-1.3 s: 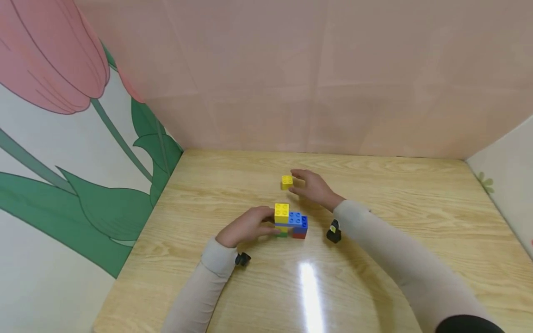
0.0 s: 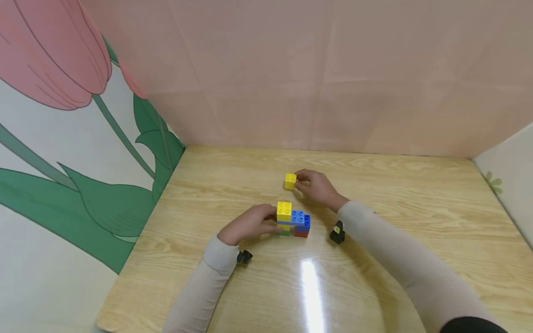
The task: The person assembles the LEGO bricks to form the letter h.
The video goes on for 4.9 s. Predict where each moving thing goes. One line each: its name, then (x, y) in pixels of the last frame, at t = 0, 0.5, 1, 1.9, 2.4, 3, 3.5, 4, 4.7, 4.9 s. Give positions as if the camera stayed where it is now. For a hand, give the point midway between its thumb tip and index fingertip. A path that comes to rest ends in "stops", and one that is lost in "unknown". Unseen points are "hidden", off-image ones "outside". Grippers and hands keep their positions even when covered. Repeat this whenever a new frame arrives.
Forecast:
small yellow square LEGO brick: (290, 181) (294, 181) (298, 182) (294, 184) (291, 191) (287, 200) stops
right hand: (304, 179) (309, 180) (313, 181) (309, 184) (306, 190) (302, 199) (300, 201) stops

